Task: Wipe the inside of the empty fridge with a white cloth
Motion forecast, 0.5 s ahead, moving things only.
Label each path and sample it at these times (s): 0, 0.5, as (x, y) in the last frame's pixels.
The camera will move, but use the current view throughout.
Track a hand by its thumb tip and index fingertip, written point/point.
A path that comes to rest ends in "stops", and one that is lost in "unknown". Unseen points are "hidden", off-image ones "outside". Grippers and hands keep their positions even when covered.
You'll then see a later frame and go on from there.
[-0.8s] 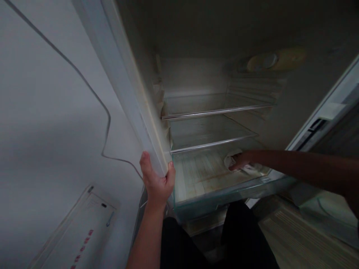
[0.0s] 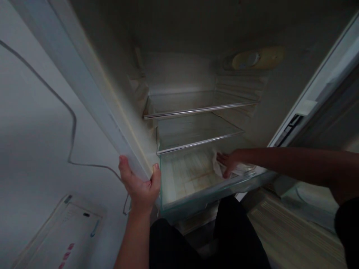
white cloth: (227, 166) (209, 177)
right hand: (226, 179)/(215, 158) (196, 188)/(194, 182)

